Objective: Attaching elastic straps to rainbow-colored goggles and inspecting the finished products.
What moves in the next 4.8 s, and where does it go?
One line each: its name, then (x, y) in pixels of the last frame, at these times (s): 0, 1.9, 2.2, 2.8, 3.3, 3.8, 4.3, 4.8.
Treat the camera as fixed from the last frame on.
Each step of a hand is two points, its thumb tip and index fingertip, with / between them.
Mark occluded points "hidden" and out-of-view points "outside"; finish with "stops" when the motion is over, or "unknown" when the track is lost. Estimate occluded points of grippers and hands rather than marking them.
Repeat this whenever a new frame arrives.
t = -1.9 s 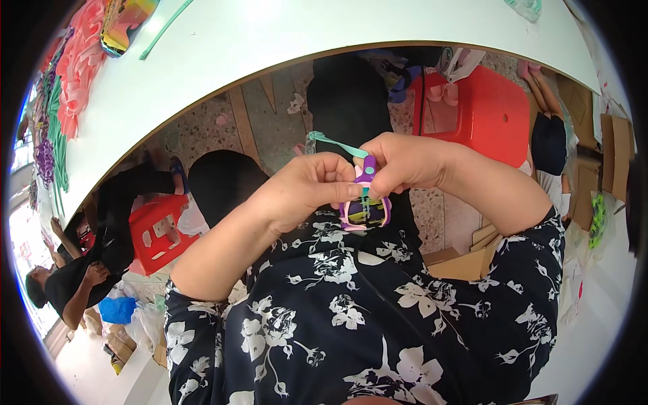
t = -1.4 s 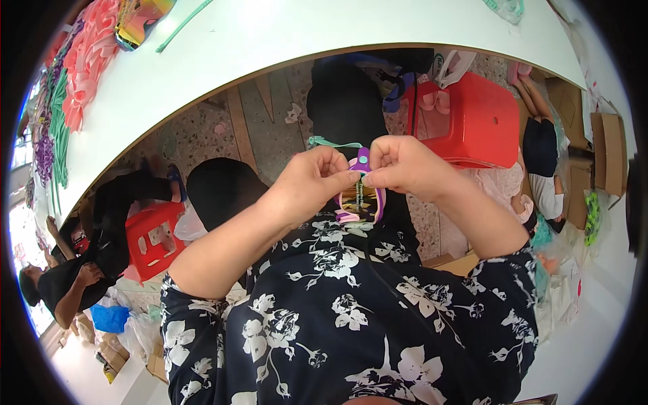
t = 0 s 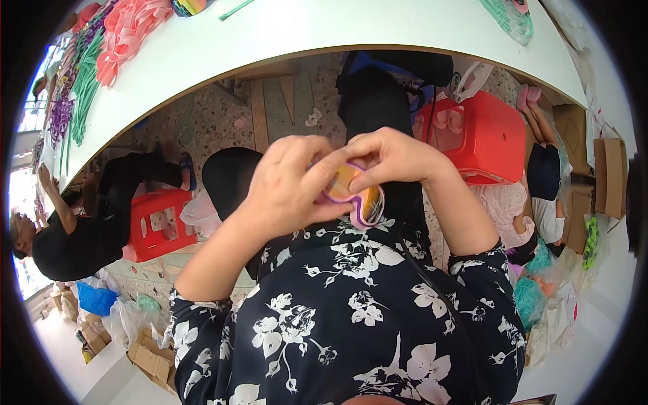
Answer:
purple-framed swim goggles with rainbow lens and teal strap: (353, 188) (348, 196) (350, 198) (347, 204) (347, 203) (350, 199) (349, 199) (354, 197)
left hand: (345, 191)/(343, 153) (347, 211)/(332, 172) (338, 221)/(330, 207) (329, 235)/(318, 203) (333, 230)/(321, 200) (336, 229)/(322, 176) (333, 226)/(319, 175) (354, 213)/(341, 180)
right hand: (353, 190)/(333, 166) (360, 217)/(362, 184) (358, 219)/(356, 191) (362, 222)/(361, 191) (361, 221)/(361, 185) (366, 213)/(373, 175) (364, 213)/(370, 176) (359, 214)/(358, 175)

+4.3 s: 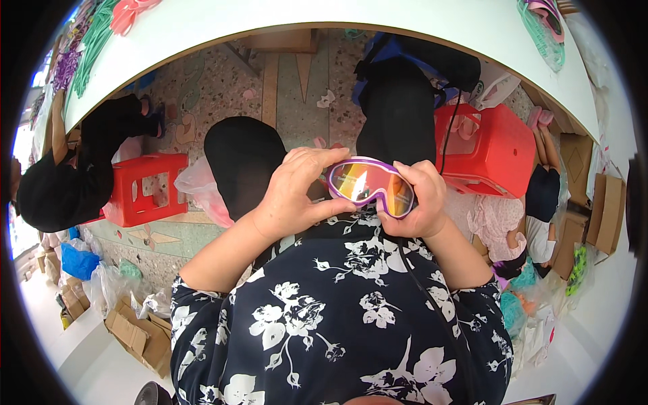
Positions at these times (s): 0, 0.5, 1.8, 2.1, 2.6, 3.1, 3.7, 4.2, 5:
purple-framed swim goggles with rainbow lens and teal strap: (372, 184) (375, 183) (362, 186) (362, 189) (374, 184) (371, 179) (360, 194) (360, 184) (365, 168)
left hand: (350, 210)/(346, 154) (372, 200)/(365, 164) (352, 211)/(352, 164) (357, 212)/(351, 168) (365, 195)/(366, 159) (363, 192)/(359, 159) (353, 222)/(348, 173) (351, 199)/(348, 166) (397, 128)/(394, 121)
right hand: (382, 202)/(398, 165) (376, 202)/(383, 161) (380, 210)/(378, 164) (376, 206)/(373, 172) (373, 193)/(386, 163) (373, 195)/(383, 159) (370, 216)/(368, 174) (380, 209)/(385, 190) (403, 166)/(401, 148)

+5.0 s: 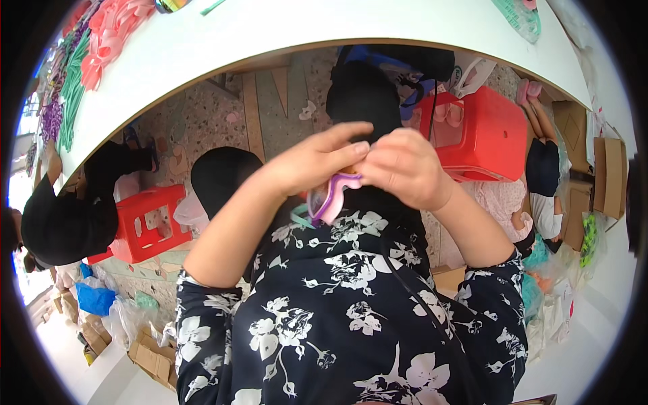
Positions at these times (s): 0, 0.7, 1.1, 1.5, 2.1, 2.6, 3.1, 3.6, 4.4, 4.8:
purple-framed swim goggles with rainbow lens and teal strap: (334, 190) (353, 160) (354, 165) (358, 170) (357, 169) (356, 169) (357, 169) (359, 167) (381, 176) (370, 177)
left hand: (360, 144)/(361, 133) (361, 166)/(342, 124) (361, 176)/(347, 133) (364, 176)/(352, 134) (363, 175)/(353, 136) (362, 174)/(351, 136) (365, 172)/(356, 139) (367, 172)/(359, 136) (365, 145)/(367, 136) (342, 192)/(339, 175)
right hand: (372, 181)/(364, 166) (356, 182)/(368, 168) (362, 187)/(374, 169) (360, 187)/(365, 169) (358, 189)/(370, 169) (359, 193)/(370, 167) (361, 194)/(368, 165) (368, 190)/(373, 159) (397, 191)/(371, 148) (388, 193)/(386, 162)

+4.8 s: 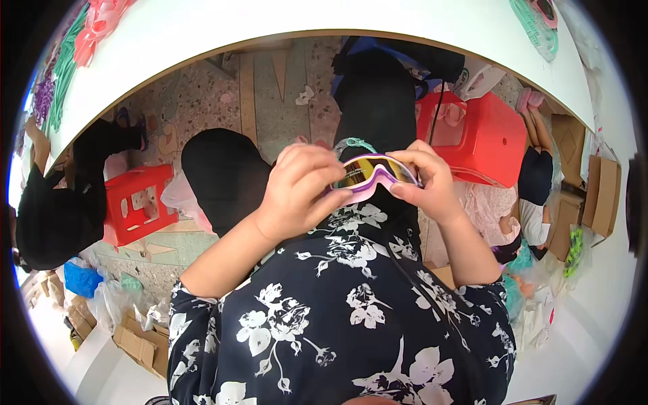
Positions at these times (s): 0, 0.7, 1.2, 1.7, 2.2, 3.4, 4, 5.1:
purple-framed swim goggles with rainbow lens and teal strap: (373, 174) (357, 199) (353, 204) (347, 206) (349, 204) (364, 160) stops
left hand: (343, 187)/(342, 170) (340, 214)/(336, 201) (344, 221)/(340, 191) (350, 221)/(339, 183) (346, 226)/(336, 178) (362, 166)/(353, 137) (357, 161)/(353, 134) (373, 172)/(356, 127)
right hand: (389, 192)/(389, 160) (366, 216)/(364, 184) (363, 229)/(365, 191) (365, 226)/(363, 208) (371, 232)/(378, 190) (359, 185)/(374, 166) (360, 181)/(370, 165) (358, 186)/(362, 165)

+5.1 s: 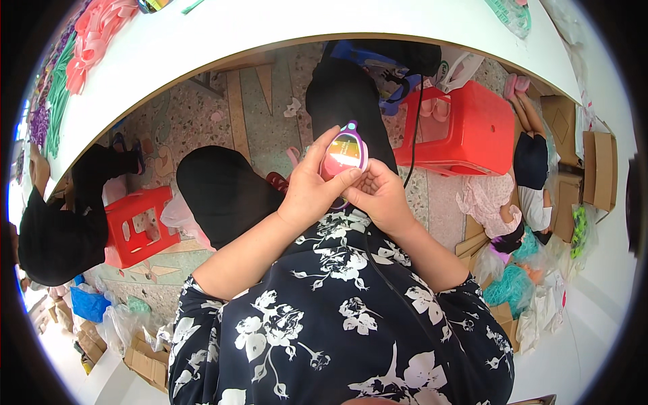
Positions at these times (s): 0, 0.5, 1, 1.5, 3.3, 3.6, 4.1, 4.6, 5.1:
left hand: (357, 172)/(336, 130) (353, 168)/(340, 133) (352, 168)/(342, 135) (348, 168)/(338, 132) (336, 172)/(341, 161) (336, 179)/(346, 162) (337, 168)/(337, 163) (340, 170)/(345, 162) (344, 171)/(351, 164)
right hand: (343, 188)/(345, 167) (362, 182)/(367, 167) (363, 176)/(363, 166) (363, 175)/(364, 165) (353, 171)/(358, 162) stops

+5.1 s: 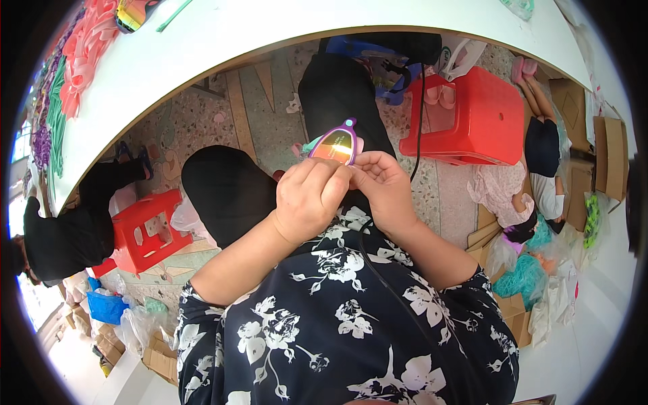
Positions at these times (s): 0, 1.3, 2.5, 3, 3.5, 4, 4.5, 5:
purple-framed swim goggles with rainbow lens and teal strap: (335, 153) (337, 152) (318, 157) (319, 157) (329, 156) (331, 162) (303, 193) (326, 197)
left hand: (339, 175)/(345, 170) (341, 162)/(337, 155) (329, 158)/(318, 127) (329, 157)/(319, 124) (330, 170)/(323, 131) (330, 156)/(336, 117) (306, 188)/(318, 141) (333, 203)/(333, 137)
right hand: (349, 172)/(354, 161) (347, 171)/(351, 162) (333, 172)/(336, 154) (331, 176)/(332, 156) (332, 184)/(336, 172) (340, 182)/(343, 159) (312, 208)/(317, 163) (341, 220)/(312, 170)

